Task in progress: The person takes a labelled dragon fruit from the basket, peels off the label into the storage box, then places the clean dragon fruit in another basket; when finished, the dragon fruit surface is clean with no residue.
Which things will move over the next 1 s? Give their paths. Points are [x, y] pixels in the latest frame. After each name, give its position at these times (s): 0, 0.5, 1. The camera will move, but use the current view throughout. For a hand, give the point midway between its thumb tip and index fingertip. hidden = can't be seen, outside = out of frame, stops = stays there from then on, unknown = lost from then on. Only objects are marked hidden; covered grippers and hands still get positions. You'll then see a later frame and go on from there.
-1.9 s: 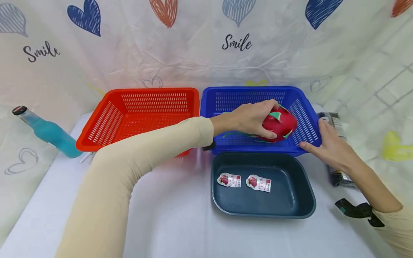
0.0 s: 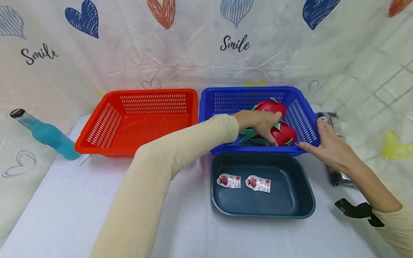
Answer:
left hand: [285, 135] [285, 133] [277, 126]

